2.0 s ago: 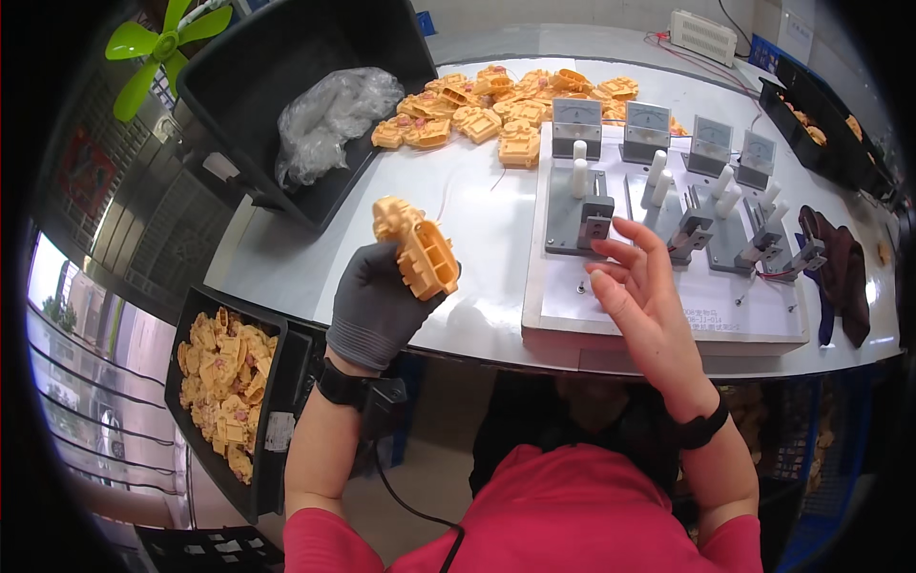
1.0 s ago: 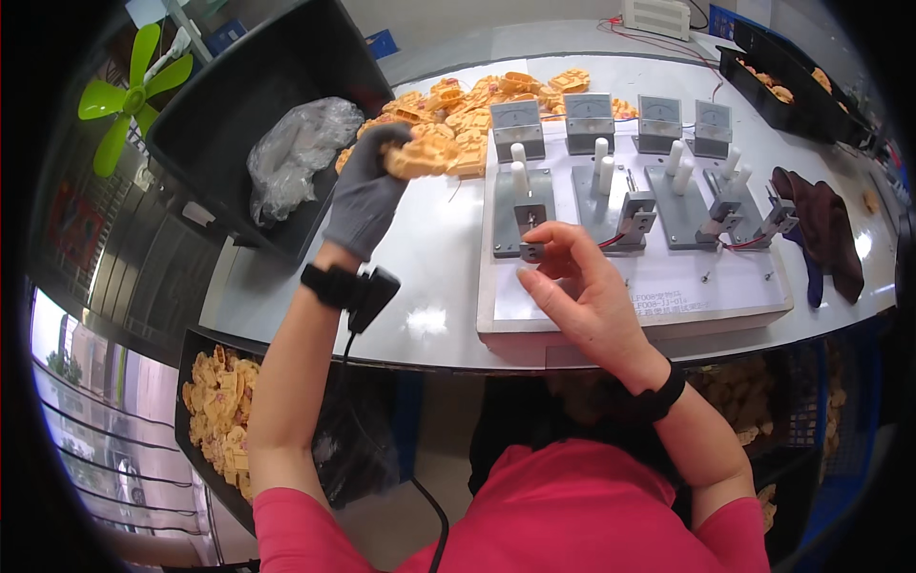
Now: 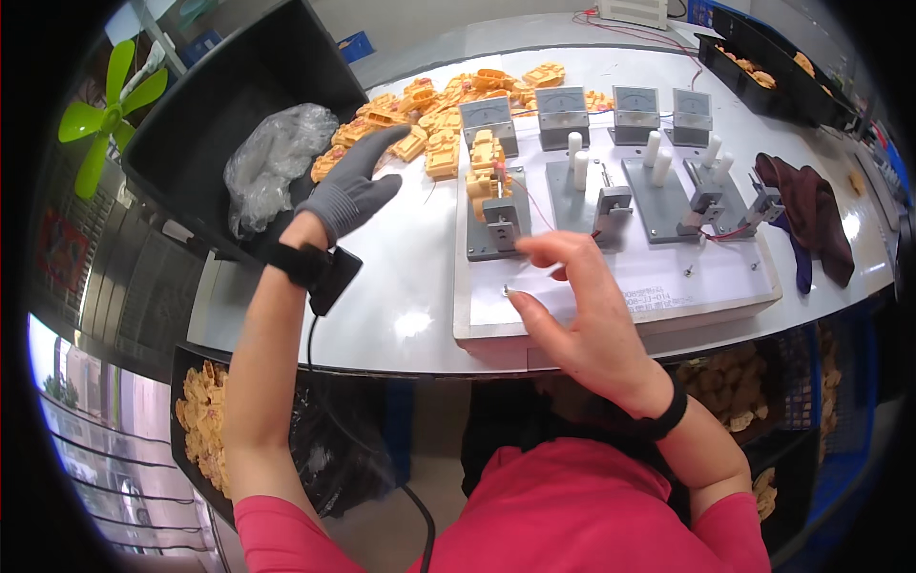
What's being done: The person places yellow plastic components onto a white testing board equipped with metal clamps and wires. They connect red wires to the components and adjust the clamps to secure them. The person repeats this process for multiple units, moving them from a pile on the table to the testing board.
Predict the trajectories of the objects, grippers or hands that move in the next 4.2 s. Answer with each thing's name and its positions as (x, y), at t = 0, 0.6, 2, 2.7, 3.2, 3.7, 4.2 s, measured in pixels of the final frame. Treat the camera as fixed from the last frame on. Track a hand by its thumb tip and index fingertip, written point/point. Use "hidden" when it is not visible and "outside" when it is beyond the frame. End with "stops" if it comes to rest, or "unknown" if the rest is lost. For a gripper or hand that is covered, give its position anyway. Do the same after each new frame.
yellow plastic gearbox with red wire: (442, 156) (442, 162) (459, 283) (399, 271) (409, 265) (434, 264) (529, 131)
gray sliding metal clamp: (615, 215) (615, 215) (615, 215) (615, 215) (613, 223) (618, 241) (621, 239)
left hand: (392, 179)/(405, 128) (446, 196)/(433, 158) (436, 321)/(455, 280) (367, 259)/(445, 245) (375, 239)/(462, 237) (389, 227)/(437, 280) (521, 96)/(497, 75)
right hand: (520, 298)/(525, 249) (525, 304)/(529, 292) (479, 358)/(491, 277) (601, 266)/(616, 233) (615, 251)/(623, 200) (607, 263)/(613, 226) (603, 268)/(617, 228)

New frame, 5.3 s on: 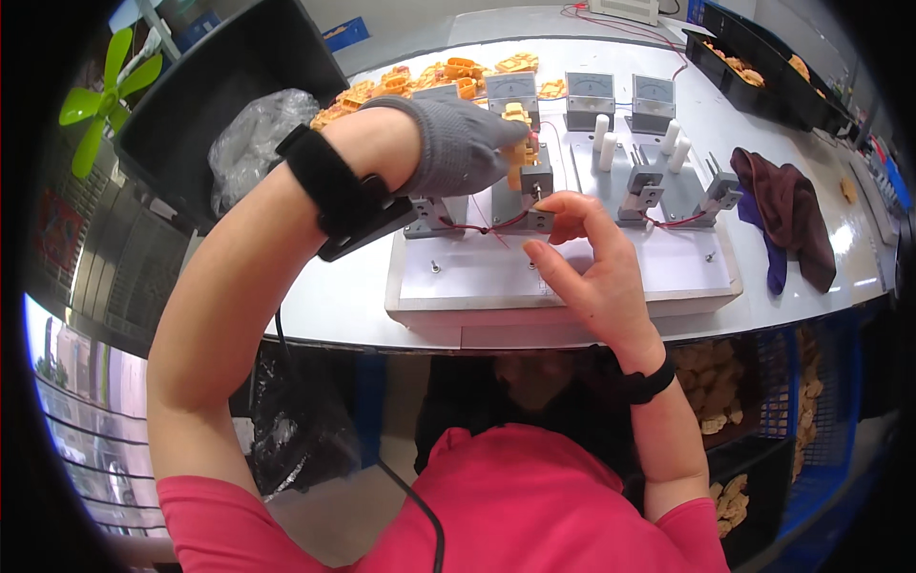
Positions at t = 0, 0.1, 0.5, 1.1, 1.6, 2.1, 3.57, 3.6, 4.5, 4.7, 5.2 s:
yellow plastic gearbox with red wire: (375, 126) (375, 126) (375, 126) (382, 151) (392, 200) (287, 198) (395, 145) (395, 145) (607, 124) (613, 129) (615, 134)
gray sliding metal clamp: (538, 221) (540, 219) (542, 197) stops
left hand: (489, 155)/(510, 143) (500, 166)/(516, 140) (365, 148)/(364, 125) (393, 181)/(381, 140) (381, 224)/(386, 182) (252, 201)/(303, 203) (348, 146)/(400, 144) (349, 146)/(399, 144) (648, 121)/(608, 81) (648, 122)/(607, 110) (639, 137)/(614, 118)
right hand: (528, 254)/(543, 207) (530, 252)/(546, 201) (558, 252)/(577, 213) (552, 273)/(580, 225) (547, 257)/(571, 209) (599, 242)/(616, 203) (641, 218)/(652, 186) (640, 219)/(651, 186) (632, 220)/(643, 206) (634, 219)/(644, 206) (634, 211)/(642, 202)

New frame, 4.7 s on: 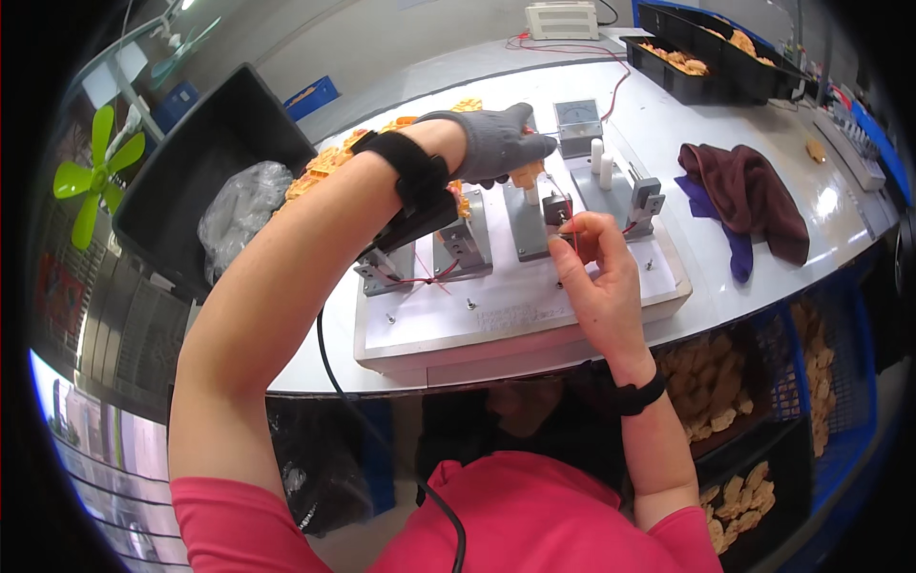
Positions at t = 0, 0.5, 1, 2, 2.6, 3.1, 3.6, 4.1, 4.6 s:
yellow plastic gearbox with red wire: (525, 165) (534, 167) (538, 198) (542, 180) stops
left hand: (557, 149)/(525, 146) (557, 164)/(537, 150) (570, 179)/(540, 179) (349, 346)/(352, 328) (357, 351)/(357, 334) (356, 343)/(357, 326) (356, 334)/(356, 320) (360, 328)/(357, 315) (362, 325)/(358, 312)
right hand: (553, 247)/(564, 231) (554, 238)/(564, 227) (555, 240)/(565, 231) (610, 256)/(611, 252) (597, 281)/(595, 274) (590, 274)/(591, 271) (581, 269)/(585, 263) stops

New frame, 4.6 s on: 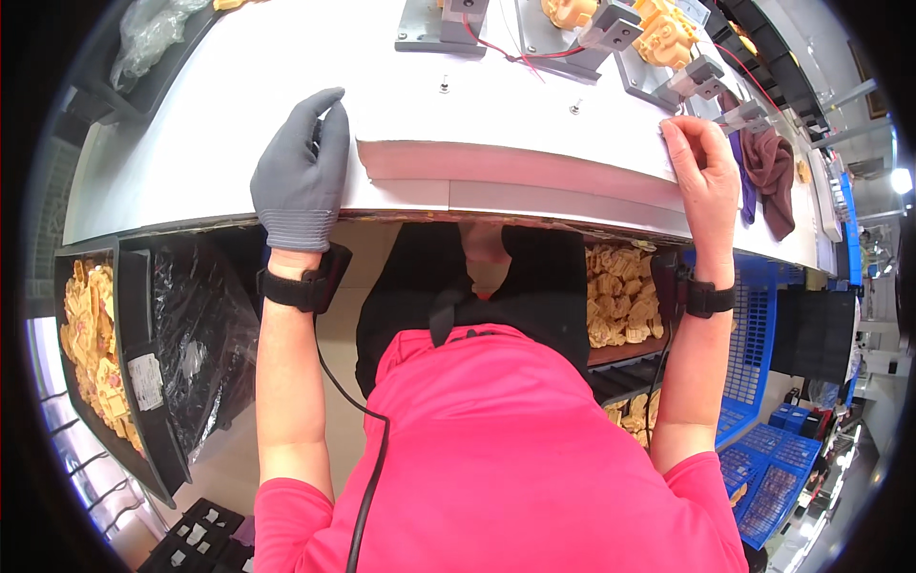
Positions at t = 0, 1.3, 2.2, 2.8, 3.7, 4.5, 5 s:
left hand: (340, 110)/(335, 93) (340, 109)/(335, 93) (339, 108)/(335, 90) (339, 109)/(336, 93) (345, 109)/(338, 94) (295, 177)/(279, 145) (306, 159)/(289, 133)
right hand: (667, 129)/(672, 126) (668, 127)/(670, 123) (664, 123)/(667, 119) (663, 122)/(665, 116) (662, 124)/(666, 119) (644, 158)/(657, 147) (645, 158)/(659, 148)

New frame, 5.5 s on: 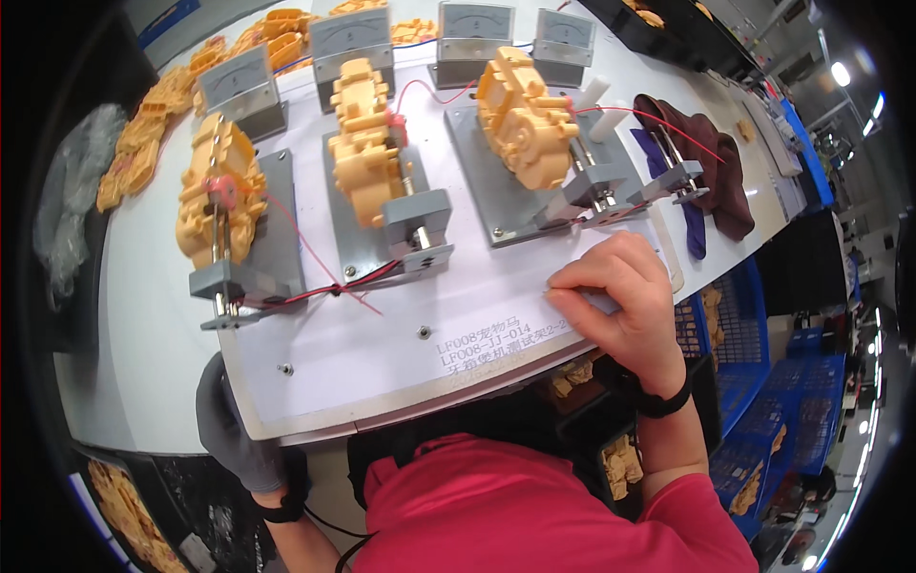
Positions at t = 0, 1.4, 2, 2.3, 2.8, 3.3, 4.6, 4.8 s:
left hand: (231, 381)/(221, 357) (239, 367)/(225, 348) (248, 377)/(233, 352) (290, 352)/(281, 335) (287, 359)/(281, 344) (283, 357)/(277, 342) stops

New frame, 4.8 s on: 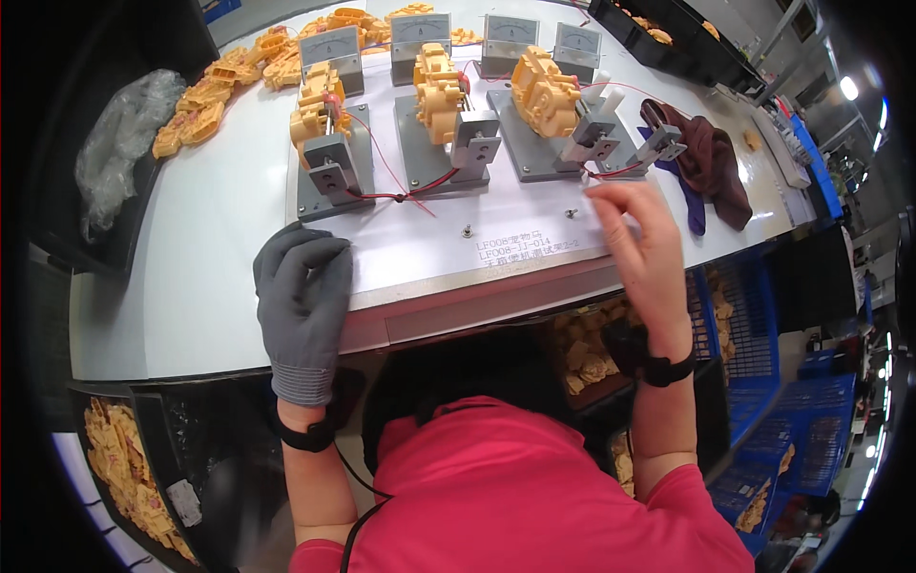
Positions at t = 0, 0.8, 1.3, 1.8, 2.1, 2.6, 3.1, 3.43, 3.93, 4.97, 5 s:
left hand: (337, 264)/(331, 251) (343, 272)/(337, 254) (336, 286)/(333, 268) (360, 305)/(348, 280) (369, 279)/(360, 259) (370, 275)/(363, 255) (367, 283)/(360, 261) (367, 280)/(360, 261) (359, 275)/(354, 258) (313, 254)/(310, 231) (313, 255)/(310, 230)
right hand: (600, 205)/(597, 195) (585, 220)/(587, 212) (486, 271)/(493, 246) (479, 290)/(475, 251) (507, 266)/(499, 248) (493, 259)/(494, 237) (488, 257)/(487, 240) (478, 251)/(479, 234) (463, 252)/(463, 230) (326, 223)/(337, 149) (325, 225)/(333, 151)

